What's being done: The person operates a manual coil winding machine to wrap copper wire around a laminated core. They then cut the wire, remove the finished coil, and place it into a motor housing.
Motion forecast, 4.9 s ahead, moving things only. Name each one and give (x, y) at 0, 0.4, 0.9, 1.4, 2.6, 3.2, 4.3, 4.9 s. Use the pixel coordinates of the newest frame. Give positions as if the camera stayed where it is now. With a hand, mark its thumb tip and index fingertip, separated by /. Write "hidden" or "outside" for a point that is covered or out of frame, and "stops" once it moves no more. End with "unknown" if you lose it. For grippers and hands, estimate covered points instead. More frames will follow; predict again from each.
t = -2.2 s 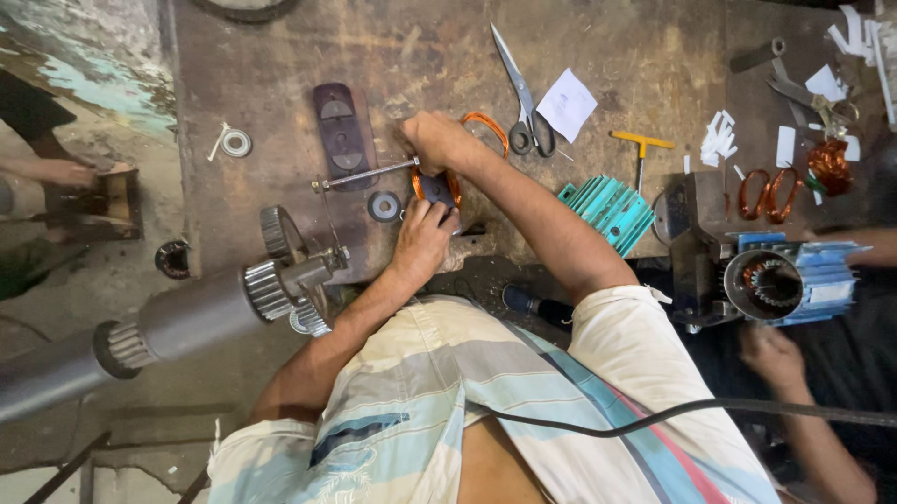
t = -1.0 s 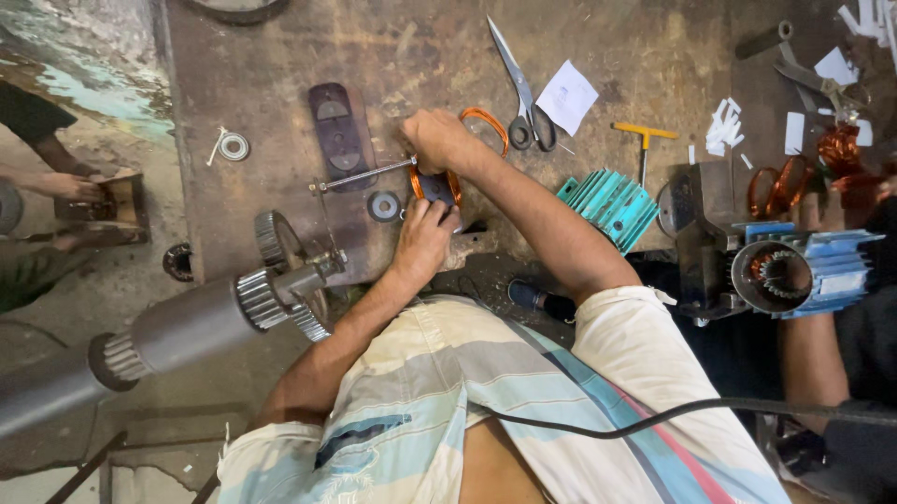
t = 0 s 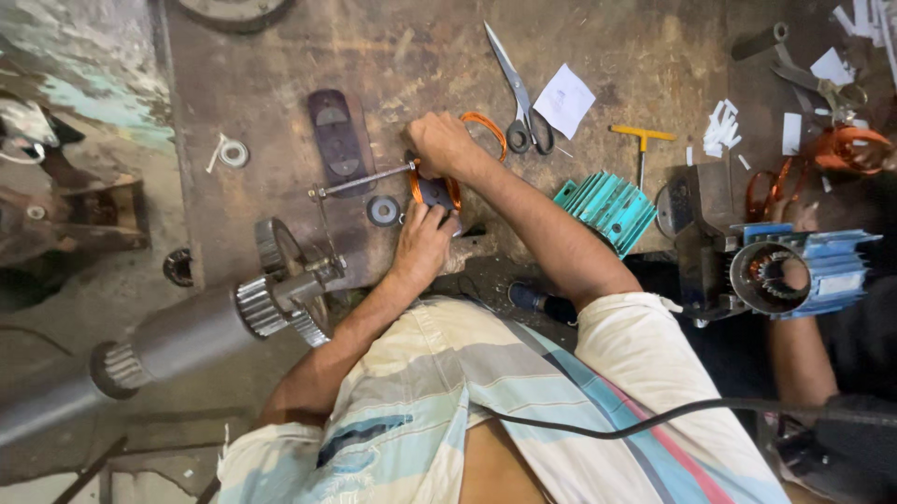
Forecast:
right hand: (429, 165)/(419, 145) (428, 161)/(423, 144) (423, 162)/(417, 145) (421, 161)/(416, 142) (426, 167)/(421, 149) (420, 164)/(415, 151) (412, 167)/(395, 152) (416, 172)/(402, 161)

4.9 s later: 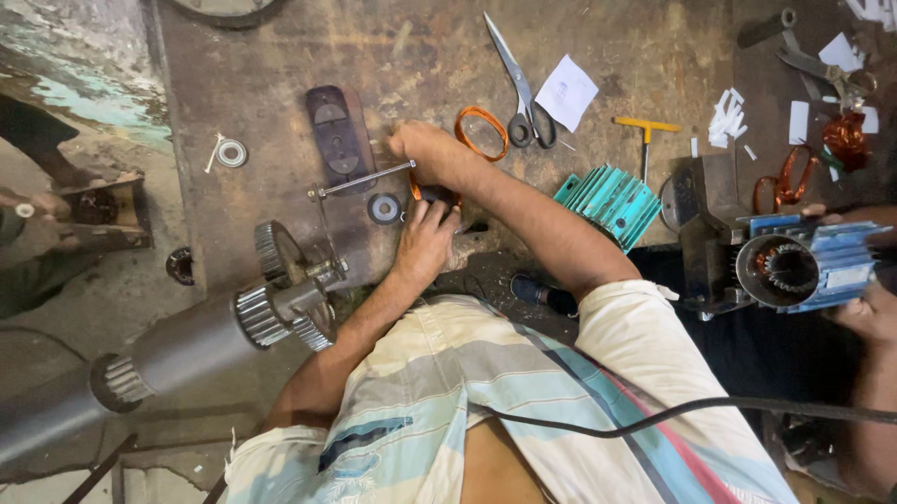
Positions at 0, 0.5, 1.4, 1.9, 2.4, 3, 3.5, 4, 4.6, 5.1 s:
orange copper wire coil: (433, 185) (433, 186) (433, 185) (434, 185) (435, 184) (437, 185) (434, 178) (453, 184) (437, 187) (407, 187)
left hand: (448, 233)/(457, 211) (449, 233)/(458, 211) (451, 232)/(458, 211) (453, 230)/(458, 213) (452, 230)/(460, 210) (452, 232)/(460, 212) (457, 228)/(460, 213) (455, 229)/(459, 212) (449, 247)/(448, 240) (414, 209)/(413, 223)
right hand: (417, 167)/(402, 156) (422, 168)/(397, 150) (417, 163)/(400, 149) (424, 158)/(409, 138) (422, 167)/(395, 143) (425, 170)/(398, 141) (439, 167)/(432, 138) (471, 155)/(457, 162) (443, 154)/(444, 164) (515, 170)/(515, 163)

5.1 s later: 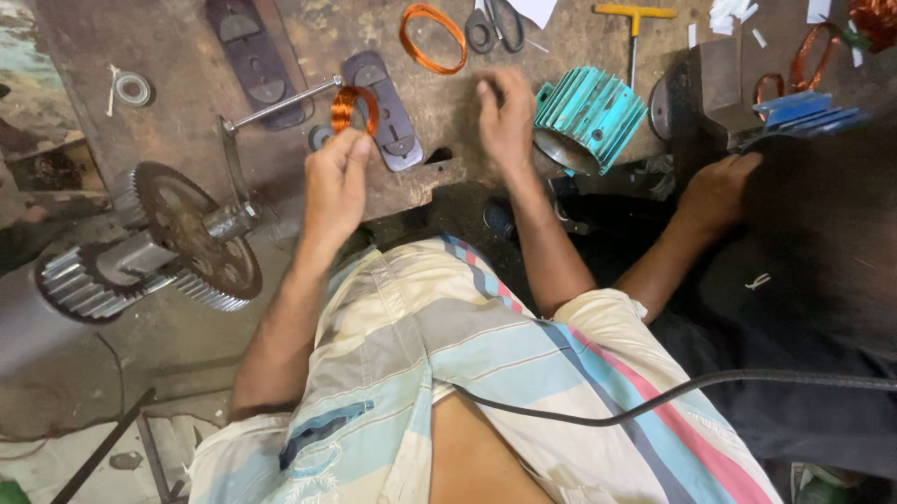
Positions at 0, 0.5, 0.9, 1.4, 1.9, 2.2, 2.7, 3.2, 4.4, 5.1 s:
orange copper wire coil: (355, 112) (352, 98) (353, 97) (357, 101) (376, 112) (372, 117) (403, 125) (385, 129) (383, 128) (404, 104)
left hand: (365, 138)/(369, 154) (346, 109)/(365, 135) (345, 108)/(364, 132) (345, 113)/(361, 140) (365, 122)/(377, 149) (355, 122)/(366, 149) (401, 152)/(400, 170) (416, 169)/(403, 170) (378, 140)/(383, 158) (389, 111)/(400, 135)
right hand: (485, 83)/(483, 73) (448, 123)/(442, 97) (461, 154)/(465, 121) (490, 176)/(494, 150) (471, 202)/(478, 173) (475, 208)/(474, 192) (417, 190)/(414, 185) (412, 180)/(400, 170) unknown

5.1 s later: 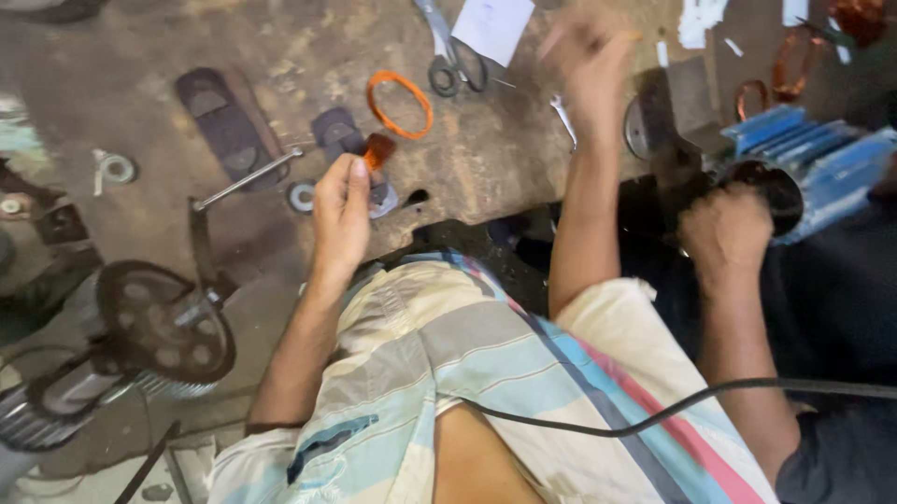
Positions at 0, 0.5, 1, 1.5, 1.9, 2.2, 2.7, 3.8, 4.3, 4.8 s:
orange copper wire coil: (376, 153) (380, 166) (374, 163) (377, 171) (373, 176) (412, 202) hidden (416, 199) (400, 195) (403, 202)
left hand: (361, 162)/(375, 181) (387, 180)/(380, 186) (368, 167)/(372, 180) (386, 187)/(379, 176) (392, 185)/(386, 185) (402, 190)/(396, 188) (402, 202)/(409, 199) (386, 198)/(398, 191) (375, 172)/(375, 174) (389, 184)/(394, 182)
right hand: (544, 23)/(549, 14) (401, 187)/(406, 165) (417, 195)/(430, 184) (403, 191)/(402, 174) (404, 207)/(405, 190) (425, 197)/(427, 193) (402, 178)/(397, 153) (399, 176)/(397, 181) (404, 195)/(406, 173) (404, 177)/(407, 170)

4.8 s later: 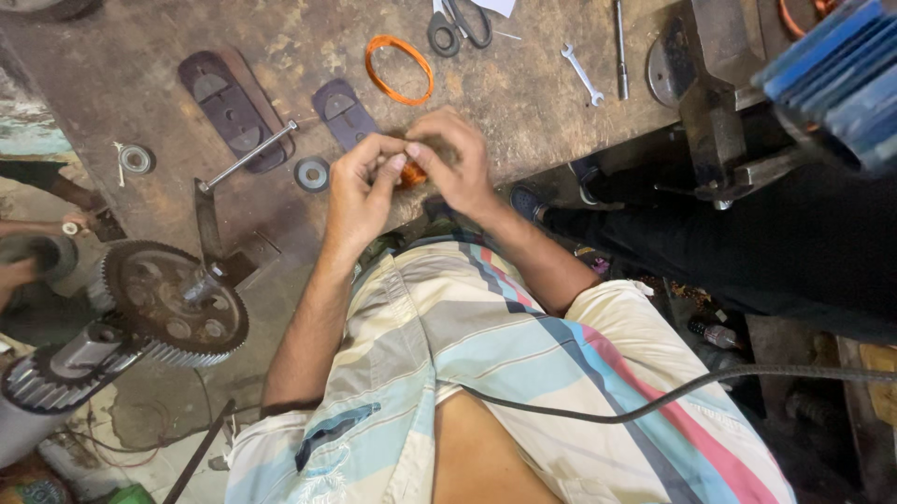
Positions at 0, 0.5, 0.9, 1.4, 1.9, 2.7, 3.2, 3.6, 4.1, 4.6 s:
orange copper wire coil: (406, 168) (400, 169) (403, 166) (400, 69) (404, 74) (413, 92) stops
large black-handled scissors: (451, 18) (451, 18) (451, 18) (451, 18) (451, 18) (446, 2) (460, 17) (463, 67) (431, 248) (402, 240)
left hand: (397, 155)/(402, 152) (387, 159)/(391, 157) (395, 152)/(398, 138) (382, 49)/(383, 37) (390, 63)/(396, 51) (397, 172)/(366, 137) (369, 220)/(362, 217) (352, 199)/(348, 200) (361, 190)/(361, 189) (372, 189)/(370, 185)
right hand: (411, 146)/(414, 138) (405, 158)/(403, 149) (416, 151)/(407, 158) (437, 81)/(434, 102) (416, 84)/(427, 51) (458, 39)/(466, 18) (463, 43)/(478, 22) (436, 108)/(428, 85) (448, 290)/(450, 275) (430, 279)/(439, 271)

